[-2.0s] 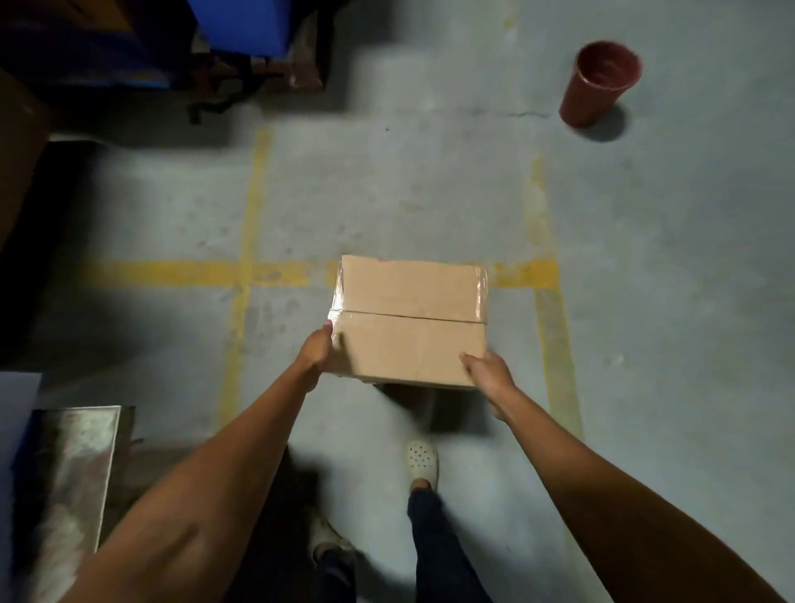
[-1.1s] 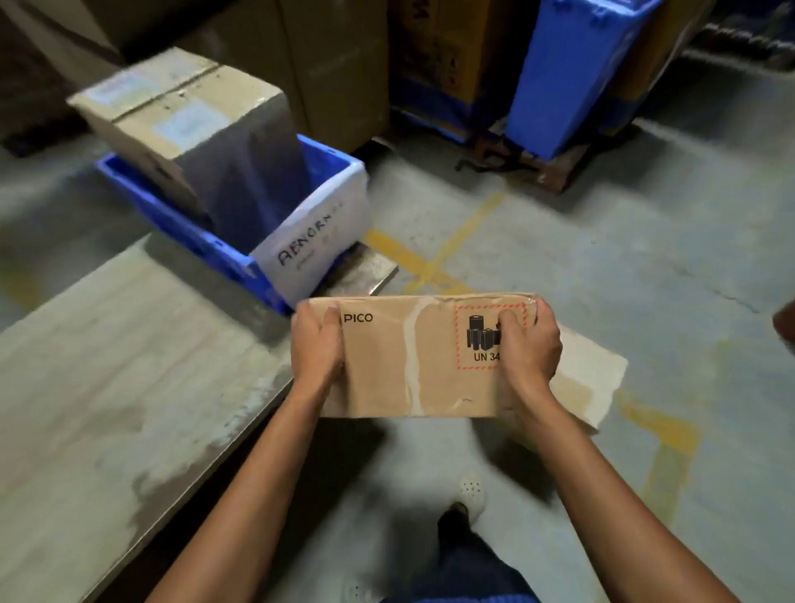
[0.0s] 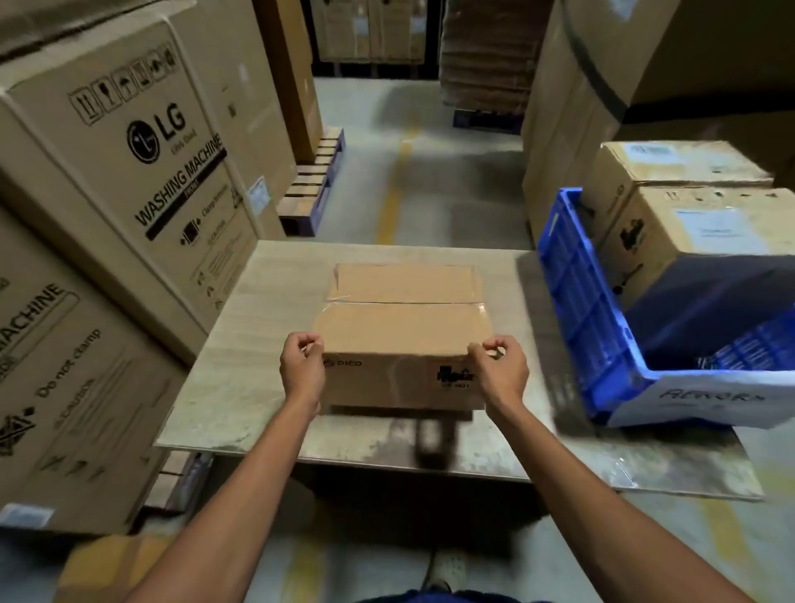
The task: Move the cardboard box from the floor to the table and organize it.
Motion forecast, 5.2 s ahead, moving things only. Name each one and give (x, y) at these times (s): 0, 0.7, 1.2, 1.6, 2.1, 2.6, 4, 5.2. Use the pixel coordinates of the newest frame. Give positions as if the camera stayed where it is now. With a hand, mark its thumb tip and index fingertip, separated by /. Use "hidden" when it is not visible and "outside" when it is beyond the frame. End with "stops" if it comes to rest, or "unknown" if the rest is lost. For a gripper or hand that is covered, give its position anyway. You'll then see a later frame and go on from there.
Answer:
brown PICO cardboard box: (405, 336) (385, 293) (381, 276) (381, 276) (381, 276) (381, 276) (381, 276) (381, 237)
left hand: (317, 343)/(319, 339) (318, 313)/(324, 305) (342, 313)/(347, 312) (346, 287)/(351, 277) (354, 261)/(357, 243) (386, 266)/(391, 249) (417, 297)/(425, 287) (333, 202)/(326, 208)
right hand: (473, 347)/(482, 347) (426, 317)/(431, 313) (363, 321)/(367, 319) (353, 296)/(358, 284) (356, 269)/(369, 255) (382, 269)/(398, 249) (425, 306)/(434, 304) (436, 209)/(463, 212)

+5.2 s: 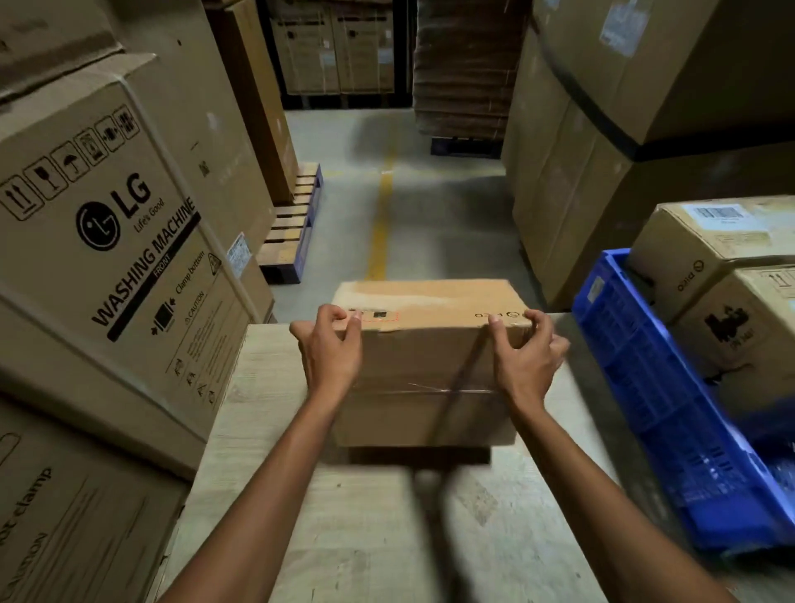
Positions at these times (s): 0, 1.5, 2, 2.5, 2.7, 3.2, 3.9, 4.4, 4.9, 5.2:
brown PICO cardboard box: (427, 358) (417, 374) (417, 374) (422, 375) (424, 371) (409, 389) stops
left hand: (357, 313)/(348, 318) (424, 344)/(422, 320) (428, 364)/(414, 371) (371, 318)/(331, 302) (362, 321)/(338, 306) (337, 412)/(328, 408) (372, 431)/(372, 427) (377, 388)/(373, 368) (396, 366)/(386, 334) (427, 376)/(431, 344)
right hand: (494, 316)/(524, 312) (425, 358)/(440, 315) (446, 358)/(453, 360) (449, 354)/(501, 317) (471, 338)/(516, 310) (471, 401)/(508, 396) (398, 434)/(405, 426) (379, 403)/(384, 380) (388, 397)/(400, 341) (423, 389)/(437, 349)

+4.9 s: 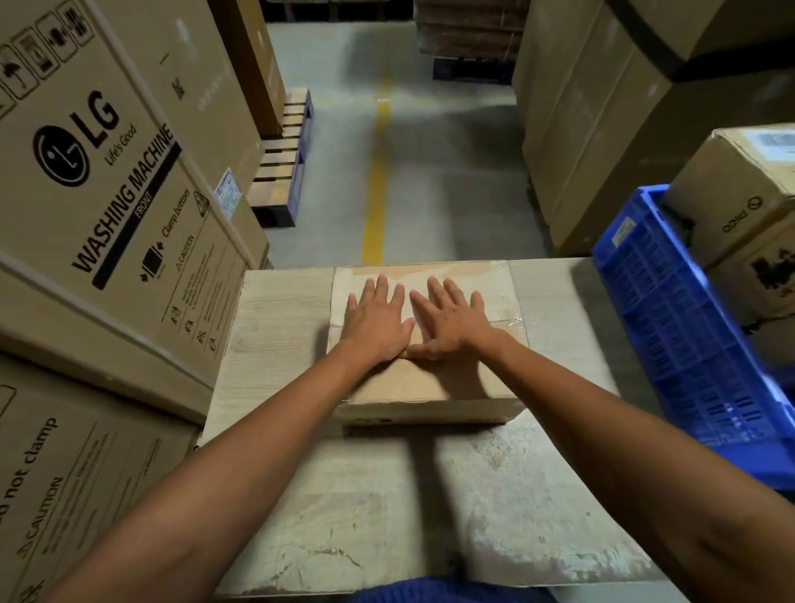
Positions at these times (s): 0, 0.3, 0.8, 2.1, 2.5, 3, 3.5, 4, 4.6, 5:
brown PICO cardboard box: (426, 341) (426, 341) (426, 341) (433, 340) (433, 319) (428, 341) stops
left hand: (411, 315)/(398, 280) (444, 325)/(448, 291) (443, 369)/(456, 344) (362, 276)/(324, 264) (336, 267)/(324, 266) (356, 356)/(357, 346) (380, 338)/(377, 330) (393, 307)/(388, 291) (447, 333)/(442, 337) (448, 336)/(444, 340)
right hand: (402, 347)/(414, 287) (442, 339)/(455, 297) (461, 366)/(471, 367) (488, 278)/(522, 265) (529, 272)/(552, 280) (461, 359)/(470, 342) (399, 351)/(407, 342) (402, 326)/(408, 309) (453, 336)/(459, 327) (456, 344)/(462, 332)

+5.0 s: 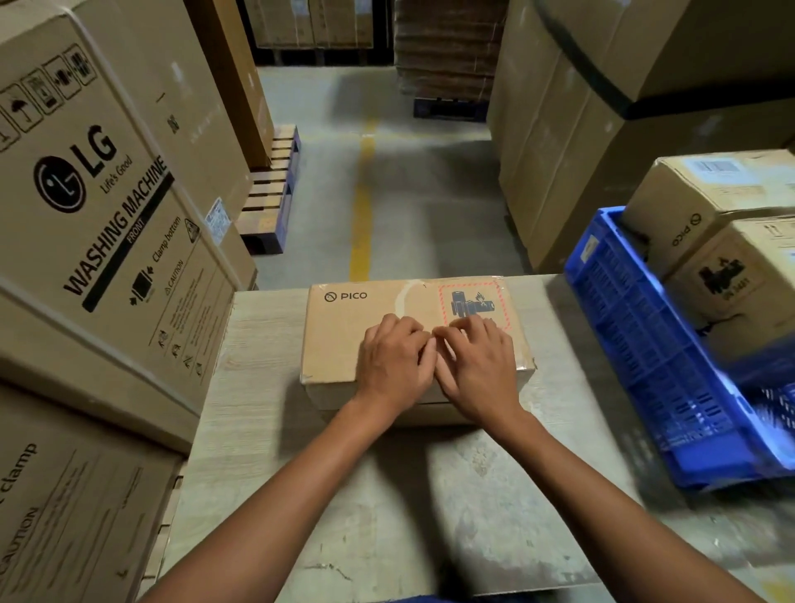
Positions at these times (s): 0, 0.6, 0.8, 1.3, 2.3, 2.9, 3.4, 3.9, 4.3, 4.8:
brown PICO cardboard box: (416, 348) (413, 348) (419, 334) (414, 331) (431, 333) (431, 333) (431, 333) (434, 328) (429, 314) (428, 355)
left hand: (430, 340)/(427, 345) (361, 316)/(335, 291) (362, 310)/(334, 290) (338, 340)/(320, 331) (387, 327)/(390, 309) (426, 291)/(421, 280) (429, 258)/(421, 259) (396, 241)/(377, 222) (338, 243)/(392, 265) (350, 342)/(398, 338)
right hand: (437, 348)/(443, 338) (487, 324)/(514, 315) (495, 297)/(524, 283) (435, 253)/(439, 231) (456, 322)/(458, 300) (429, 308)/(437, 297) (429, 272)/(438, 261) (467, 260)/(484, 255) (510, 247)/(467, 269) (490, 336)/(465, 357)

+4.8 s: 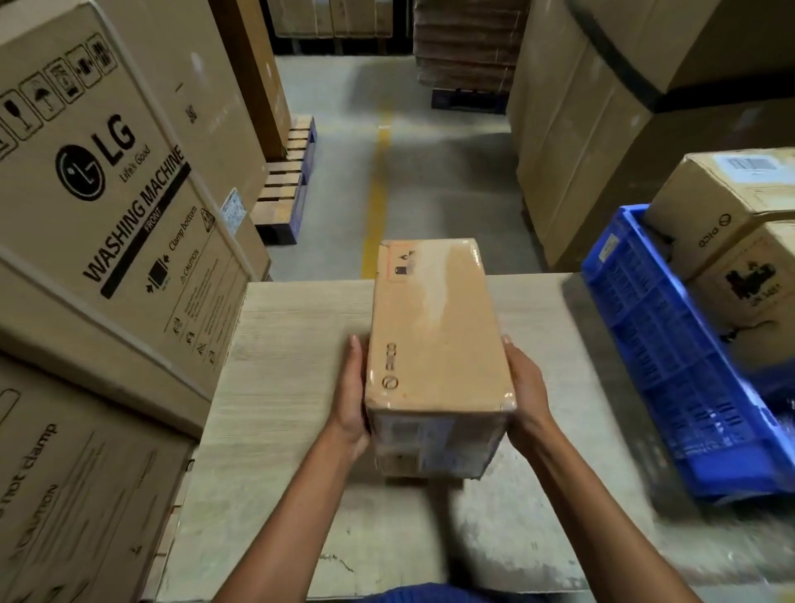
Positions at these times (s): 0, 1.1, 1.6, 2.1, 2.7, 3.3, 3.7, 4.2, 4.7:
brown PICO cardboard box: (437, 354) (429, 344) (432, 300) (432, 308) (432, 308) (432, 308) (440, 312) (405, 337) (396, 358)
left hand: (359, 338)/(407, 336) (323, 233)/(370, 244) (335, 267)/(373, 275) (419, 294)/(419, 280) (417, 257)/(419, 249) (412, 241)/(402, 221) (408, 245)/(404, 262) (441, 284)/(431, 262) (401, 355)/(384, 320)
right hand: (502, 337)/(475, 357) (545, 239)/(483, 254) (528, 265)/(486, 282) (453, 293)/(457, 275) (424, 270)/(436, 257) (432, 246)/(440, 238) (475, 251)/(481, 258) (499, 293)/(482, 303) (471, 357)/(469, 331)

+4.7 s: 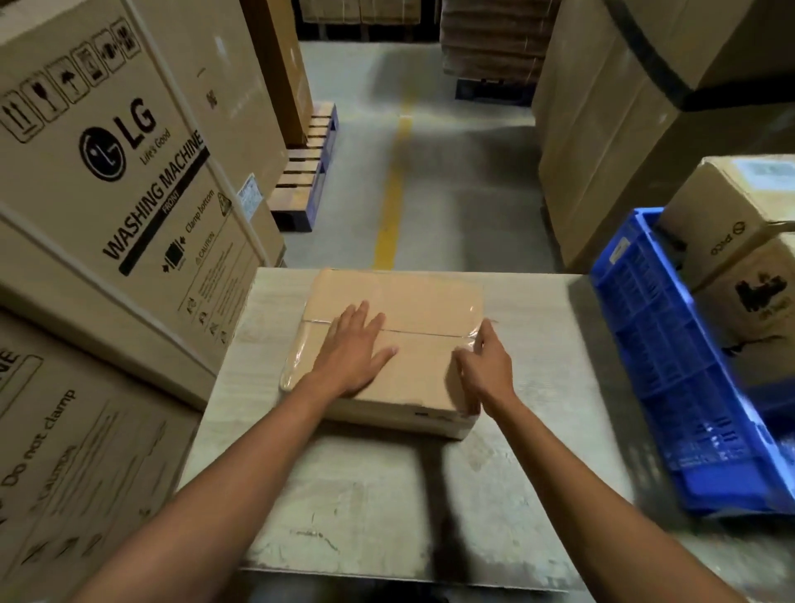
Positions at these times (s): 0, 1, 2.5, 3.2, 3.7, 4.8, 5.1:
brown PICO cardboard box: (388, 349) (292, 280) outside stops
left hand: (393, 346)/(380, 312) (265, 283)/(259, 252) unknown
right hand: (462, 353)/(461, 327) (326, 280)/(340, 266) unknown

